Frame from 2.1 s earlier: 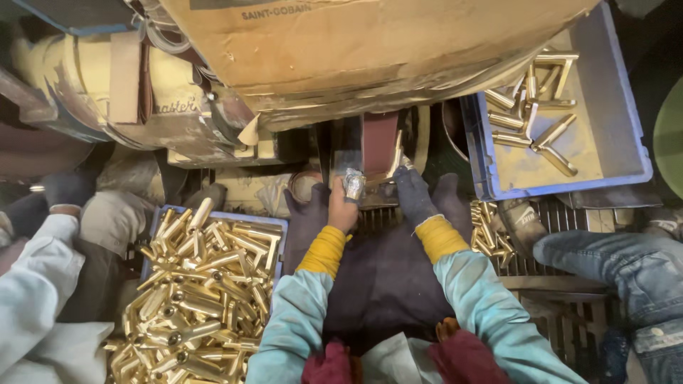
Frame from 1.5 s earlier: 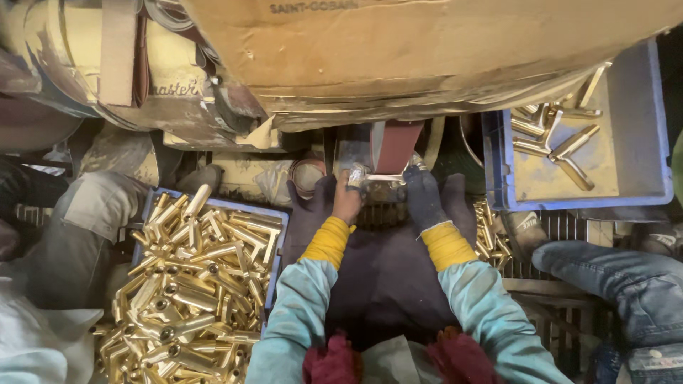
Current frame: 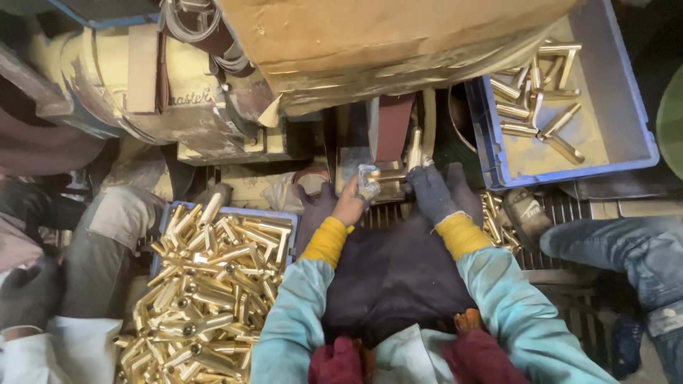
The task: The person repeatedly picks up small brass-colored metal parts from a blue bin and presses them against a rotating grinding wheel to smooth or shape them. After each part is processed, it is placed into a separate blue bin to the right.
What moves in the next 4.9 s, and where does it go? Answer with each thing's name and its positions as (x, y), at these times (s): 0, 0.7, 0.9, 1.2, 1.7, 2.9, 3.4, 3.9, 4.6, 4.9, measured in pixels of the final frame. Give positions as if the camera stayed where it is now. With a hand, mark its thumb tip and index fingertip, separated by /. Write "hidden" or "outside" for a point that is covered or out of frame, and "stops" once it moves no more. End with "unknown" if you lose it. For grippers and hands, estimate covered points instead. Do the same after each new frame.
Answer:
L-shaped brass handle: (407, 171) (413, 161) (422, 162) (420, 160) (423, 208) hidden hidden hidden hidden hidden
L-shaped brass handle: (553, 130) (553, 130) (553, 130) (553, 130) (553, 130) (553, 130) (553, 130) (579, 107) (502, 215) (439, 224)
left hand: (376, 185)/(375, 171) (385, 171)/(389, 162) (389, 173)/(394, 164) (388, 172)/(393, 159) (389, 220)/(389, 196) (171, 368)/(172, 359) (295, 187)/(289, 183) (309, 171)/(301, 166) (428, 228)/(433, 217) (410, 216)/(406, 197)
right hand: (411, 167)/(407, 169) (416, 158)/(412, 150) (420, 163)/(419, 151) (417, 158)/(416, 147) (426, 219)/(425, 204) (400, 221)/(393, 206) (483, 150)/(487, 134) (558, 100)/(561, 108) (517, 201)/(512, 183) (451, 232)/(448, 197)

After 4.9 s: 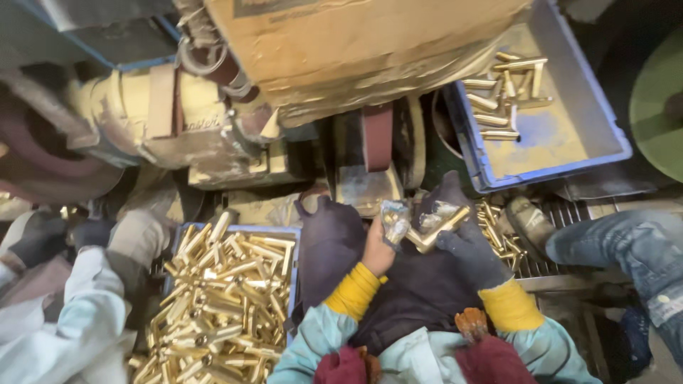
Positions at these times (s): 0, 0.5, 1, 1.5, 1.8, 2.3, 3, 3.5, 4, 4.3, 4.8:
L-shaped brass handle: (431, 235) (389, 210) (387, 209) (385, 190) (402, 228) (389, 185) (377, 188) (377, 187) (393, 180) (402, 217) (394, 180)
left hand: (402, 229)/(398, 211) (373, 187)/(380, 178) (373, 183)/(383, 183) (372, 181)/(380, 177) (375, 215)/(380, 205) (369, 189)/(372, 185) (361, 185)/(363, 184) (359, 188)/(362, 183) (376, 177)/(380, 174) (374, 219)/(375, 205) (357, 185)/(355, 170)
right hand: (440, 238)/(435, 207) (397, 206)/(397, 189) (400, 199)/(392, 194) (396, 179)/(386, 178) (420, 204)/(427, 178) (395, 166)/(393, 166) (377, 176)/(384, 170) (375, 176)/(381, 166) (393, 182)/(400, 166) (427, 188)/(405, 189) (403, 184)/(396, 187)

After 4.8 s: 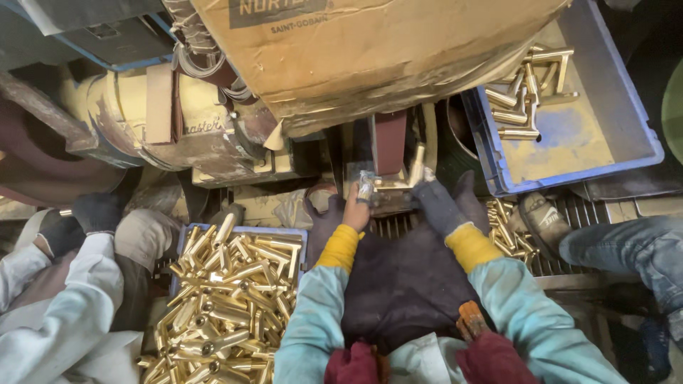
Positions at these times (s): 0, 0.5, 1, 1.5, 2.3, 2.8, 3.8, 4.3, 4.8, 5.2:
left hand: (368, 187)/(366, 171) (368, 181)/(363, 165) (373, 179)/(367, 163) (373, 179)/(376, 170) (369, 184)/(369, 169) (363, 181)/(366, 172) (365, 186)/(362, 179) (363, 178)/(366, 176) (367, 187)/(370, 171) (386, 194)/(386, 178)
right hand: (417, 187)/(409, 189) (408, 177)/(405, 180) (414, 174)/(408, 180) (420, 176)/(413, 184) (418, 178)/(409, 185) (410, 192)/(403, 192) (408, 180)/(400, 178) (406, 177)/(402, 184) (417, 194)/(409, 189) (422, 187)/(416, 180)

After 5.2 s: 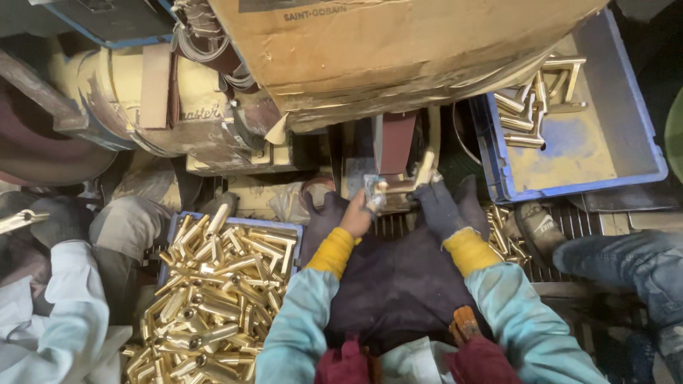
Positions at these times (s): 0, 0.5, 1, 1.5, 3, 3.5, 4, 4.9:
L-shaped brass handle: (413, 183) (414, 175) (423, 174) (415, 200) hidden hidden hidden hidden
L-shaped brass handle: (525, 141) (525, 141) (525, 141) hidden hidden (526, 132) (498, 235) (394, 212)
left hand: (385, 192)/(387, 176) (391, 176)/(395, 172) (398, 174)/(401, 171) (389, 195)/(389, 186) (255, 290)/(235, 276) (294, 269)/(289, 252) (402, 240)/(405, 222) (376, 185)/(382, 177)
right hand: (422, 187)/(416, 180) (420, 173)/(419, 177) (432, 176)/(428, 170) (416, 205)/(413, 192) (507, 130)/(509, 117) (507, 147)/(512, 150) (539, 219)/(523, 203) (410, 203)/(401, 195)

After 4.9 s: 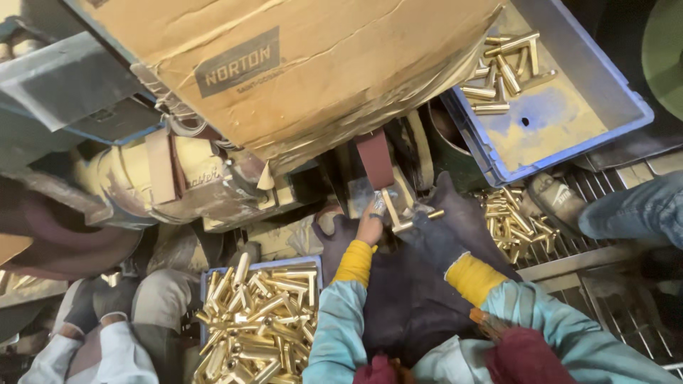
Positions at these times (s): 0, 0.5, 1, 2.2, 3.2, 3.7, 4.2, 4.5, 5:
L-shaped brass handle: (402, 222) (403, 217) (397, 201) (397, 194) (396, 195) (413, 199) (421, 224) (407, 191) (401, 189)
left hand: (380, 201)/(385, 191) (385, 195)/(394, 194) (382, 192)/(391, 185) (385, 200)/(388, 199) (384, 199)/(386, 197) (393, 209)/(392, 198) (383, 232)/(380, 219) (371, 204)/(372, 195) (371, 197)/(362, 181)
right hand: (415, 209)/(405, 204) (415, 206)/(407, 204) (406, 190)/(398, 188) (399, 197)/(402, 181) (407, 179)/(401, 180) (411, 208)/(416, 185) (424, 225)/(437, 184) (431, 184)/(411, 187) (411, 183)/(409, 190)

